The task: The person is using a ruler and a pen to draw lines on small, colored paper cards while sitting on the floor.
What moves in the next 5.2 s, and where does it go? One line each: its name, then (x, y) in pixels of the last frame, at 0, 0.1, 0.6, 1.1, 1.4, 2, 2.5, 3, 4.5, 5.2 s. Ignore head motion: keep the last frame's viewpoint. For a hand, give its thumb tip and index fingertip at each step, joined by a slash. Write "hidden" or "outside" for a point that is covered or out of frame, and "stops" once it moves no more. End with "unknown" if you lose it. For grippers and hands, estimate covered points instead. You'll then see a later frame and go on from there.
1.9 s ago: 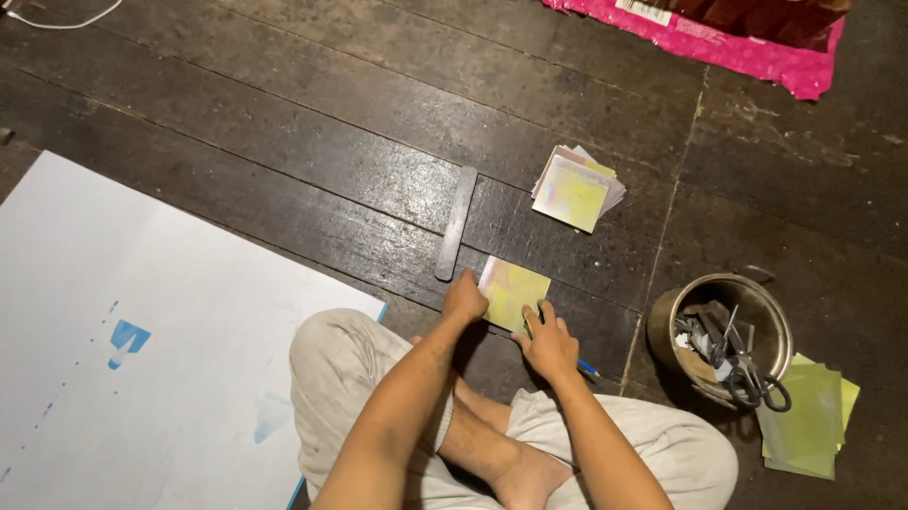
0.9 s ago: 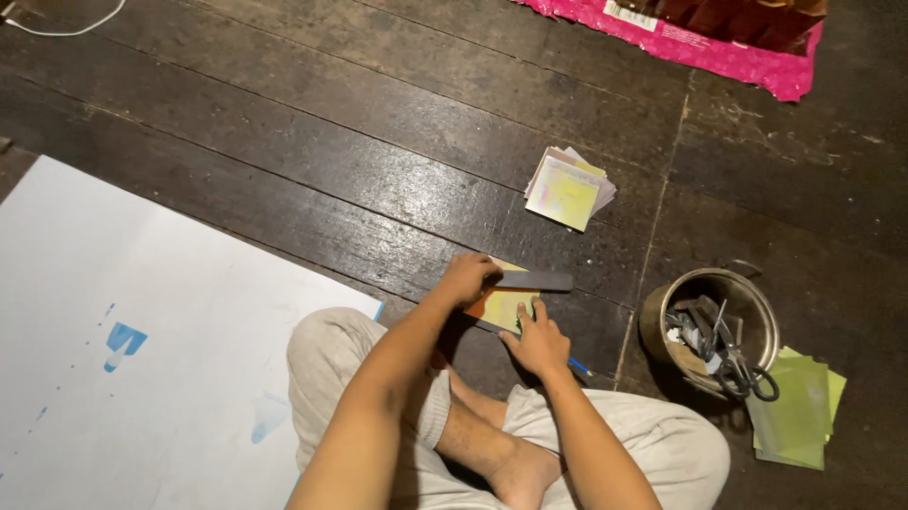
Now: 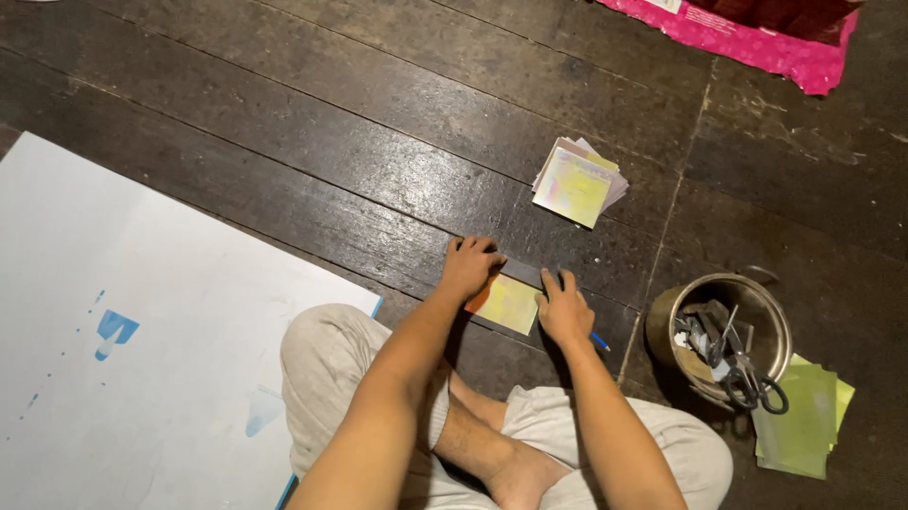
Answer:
metal ruler: (521, 271) (522, 272) (511, 278) (512, 280) (512, 282) (532, 285) (527, 281) (523, 279) (523, 270) (572, 298)
blue pen: (596, 340) (596, 340) (596, 340) (596, 340) (596, 340) (585, 313) (519, 299) (523, 299) (619, 326) hidden
left hand: (496, 265)/(502, 262) (500, 273)/(500, 257) (496, 283)/(493, 265) (497, 278)/(496, 273) (495, 274)/(493, 269) (502, 269)/(496, 242) (500, 266)/(491, 241) (498, 263)/(489, 241) (498, 280)/(499, 246) (500, 245)/(483, 227)
right hand: (539, 297)/(544, 275) (544, 295)/(546, 276) (529, 299)/(530, 282) (528, 300)/(532, 285) (526, 303)/(531, 283) (598, 302)/(583, 303) (511, 301)/(521, 303) (520, 297)/(528, 301) (620, 322)/(632, 313) (586, 339)/(601, 319)

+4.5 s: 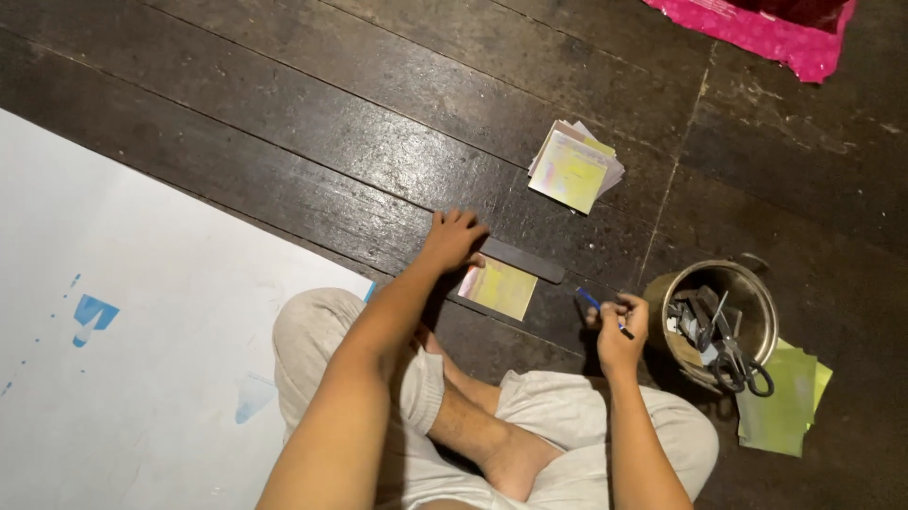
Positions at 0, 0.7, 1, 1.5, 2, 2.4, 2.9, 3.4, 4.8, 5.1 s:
yellow-green square card: (499, 285) (499, 285) (503, 284) (481, 292) (492, 279) (491, 284) (491, 283) (493, 282) (497, 287) (493, 295)
metal ruler: (511, 255) (559, 283) (594, 274) (603, 281) (593, 280) (583, 280) (580, 278) (567, 276) (503, 260) (499, 261)
blue pen: (604, 312) hidden hidden hidden hidden hidden hidden hidden (578, 306) (578, 306)
left hand: (485, 264)/(487, 230) (488, 228)/(471, 209) (512, 306)/(483, 250) (470, 300)/(441, 264) (490, 287)/(452, 273) (490, 317)/(454, 277) (467, 302)/(459, 282) (468, 304)/(471, 276) (480, 319)/(471, 245) (472, 320)/(470, 253)
right hand: (605, 307)/(617, 298) (571, 323)/(587, 304) (587, 315)/(612, 304) (590, 319)/(616, 310) (583, 320)/(608, 310) (573, 320)/(597, 309) (573, 321)/(596, 308) (561, 318)/(583, 301) (517, 276)/(522, 263) (516, 278)/(518, 262)

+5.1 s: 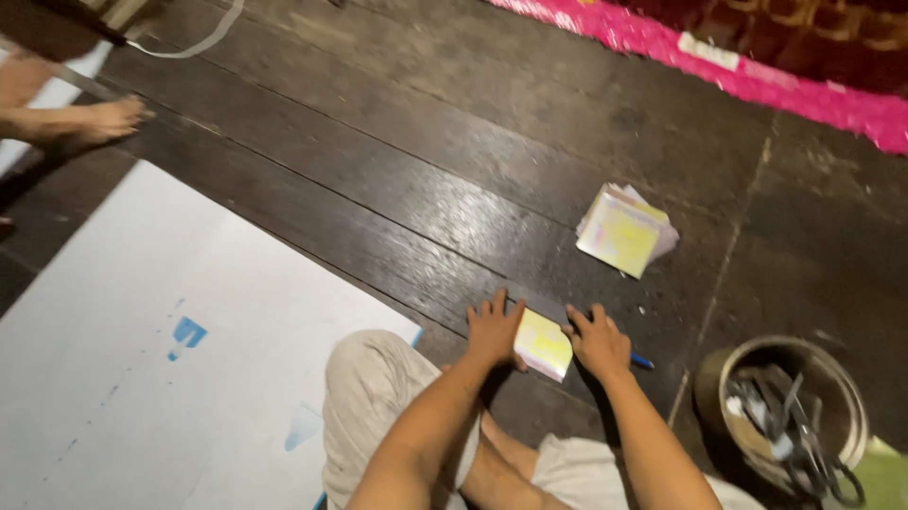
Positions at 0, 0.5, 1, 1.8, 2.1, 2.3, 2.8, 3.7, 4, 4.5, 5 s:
yellow-green square card: (543, 341) (543, 341) (543, 341) (543, 341) (543, 341) (543, 341) (543, 341) (543, 341) (543, 341) (563, 359) (530, 342)
metal ruler: (550, 312) (543, 317) (557, 321) (568, 326) (567, 327) (566, 326) (566, 327) (574, 379) (618, 356) (644, 349) (648, 354)
blue pen: (636, 360) (636, 360) (594, 350) (565, 348) (617, 378) (572, 354) (565, 344) (681, 450) stops
left hand: (521, 369)/(522, 302) (525, 306)/(517, 289) (530, 306)/(520, 286) (532, 305)/(523, 287) (532, 305)/(523, 287) (532, 305)/(523, 289) (531, 304)/(521, 285) (543, 363)/(548, 353) (532, 329)/(504, 298) (547, 367)/(521, 318) (537, 365)/(500, 332)
right hand: (568, 330)/(570, 314) (559, 339)/(566, 317) (597, 340)/(591, 356) (569, 352)/(575, 363) (620, 382)/(622, 394) (575, 358)/(580, 366) (573, 347)/(579, 357) (593, 412)/(595, 379) (615, 399)/(629, 390) (623, 401)/(638, 389) (620, 407)/(655, 377)

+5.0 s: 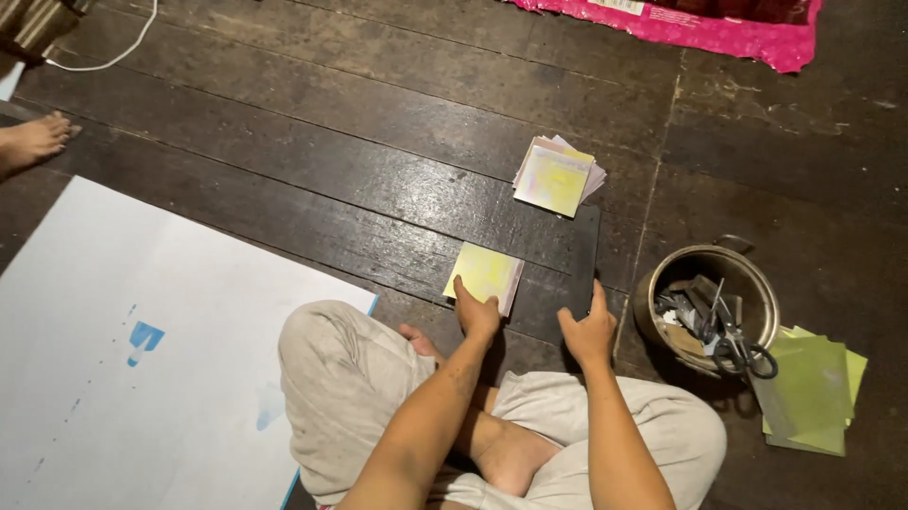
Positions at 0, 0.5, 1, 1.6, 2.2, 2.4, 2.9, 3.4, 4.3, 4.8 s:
metal ruler: (583, 262) (579, 259) (578, 257) (538, 247) (491, 257) (496, 252) (500, 248) (503, 251) (510, 251) (506, 262)
blue pen: (601, 321) (601, 321) (601, 321) (601, 321) (601, 321) (601, 321) (601, 321) (525, 249) (530, 265) (603, 289)
left hand: (494, 298)/(457, 275) (490, 309)/(468, 278) (517, 308)/(509, 274) (511, 294)/(506, 263) (520, 303)/(490, 247) (519, 304)/(492, 249) (476, 243)/(470, 230) (470, 240)/(463, 226) (471, 239)/(460, 225) (469, 268)/(469, 251)
right hand: (565, 313)/(592, 282) (565, 310)/(587, 276) (562, 307)/(584, 276) (540, 292)/(557, 264) (520, 271)/(517, 253) (519, 268)/(521, 251) (522, 264)/(525, 245) (544, 238)/(533, 261) (539, 274)/(547, 280) (613, 290)/(609, 285)

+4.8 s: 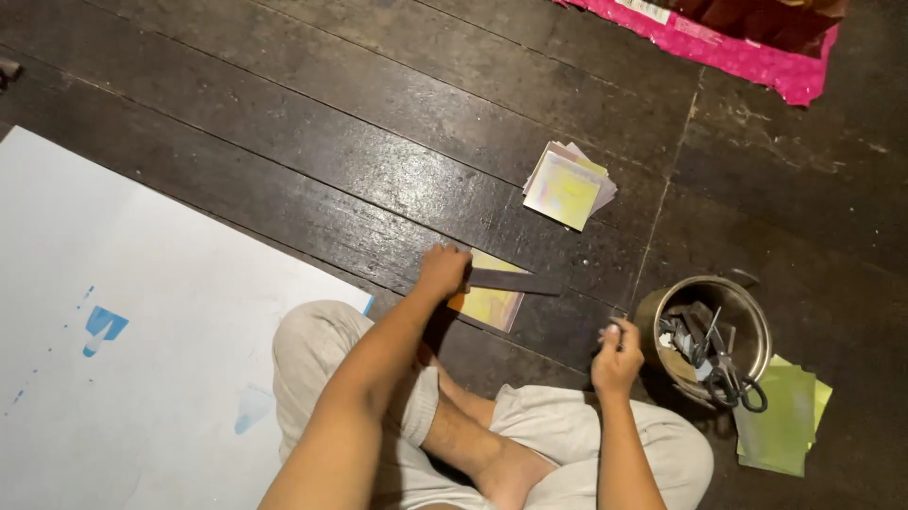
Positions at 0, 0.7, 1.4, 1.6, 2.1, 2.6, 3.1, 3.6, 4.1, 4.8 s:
yellow-green square card: (491, 293) (495, 290) (481, 305) (486, 306) (514, 295) (520, 299) (527, 304) (522, 303) (490, 296) (503, 290)
metal ruler: (505, 280) (583, 297) (598, 291) (592, 291) (572, 308) (573, 317) (567, 325) (565, 325) (582, 295) (578, 292)
left hand: (466, 282)/(467, 265) (498, 284)/(460, 257) (470, 322)/(438, 286) (475, 326)/(434, 302) (487, 309)/(473, 293) (502, 320)/(478, 300) (507, 328)/(482, 310) (504, 330)/(479, 312) (480, 313)/(451, 305) (500, 313)/(475, 283)
right hand: (615, 328)/(610, 321) (573, 336)/(582, 336) (569, 333)/(608, 307) (569, 334)/(601, 310) (562, 348)/(584, 321) (567, 342)/(584, 325) (562, 348)/(583, 326) (562, 346)/(584, 328) (572, 331)/(599, 319) (570, 329)/(598, 317)

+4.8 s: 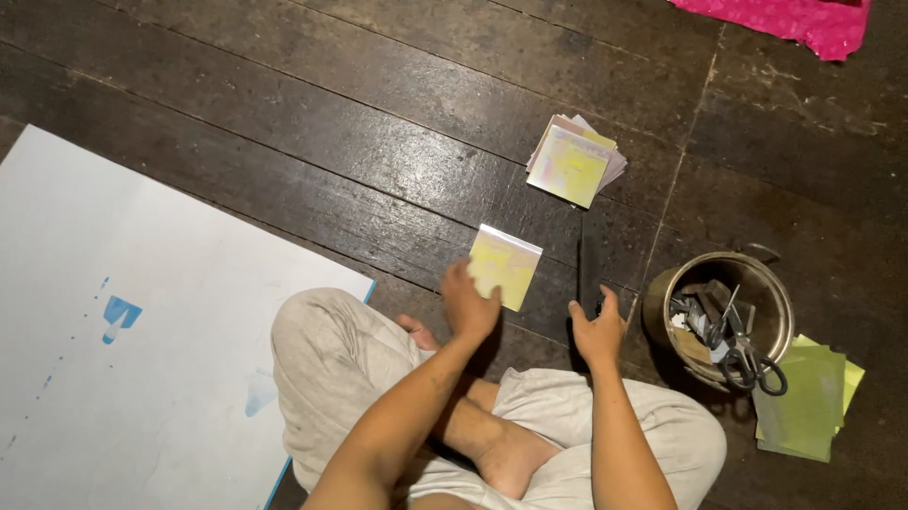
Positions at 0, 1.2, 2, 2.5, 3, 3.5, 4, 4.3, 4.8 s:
metal ruler: (580, 264) (562, 281) (504, 264) (502, 253) (500, 253) (508, 252) (518, 260) (525, 261) (519, 256)
blue pen: hidden hidden (592, 283) (592, 283) (592, 283) (529, 273) (498, 267) (559, 293) (513, 274)
left hand: (500, 289)/(473, 260) (500, 294)/(500, 256) (507, 286)/(474, 249) (512, 291)/(485, 259) (473, 241)/(458, 215) (474, 240)/(461, 225) stops
right hand: (572, 303)/(602, 288) (559, 319)/(585, 297) (524, 289)/(526, 265) (522, 274)/(525, 257) (523, 275)/(526, 255) (540, 256)/(526, 266) (494, 266)/(506, 272) (553, 288)/(559, 295) (505, 270)/(512, 276)

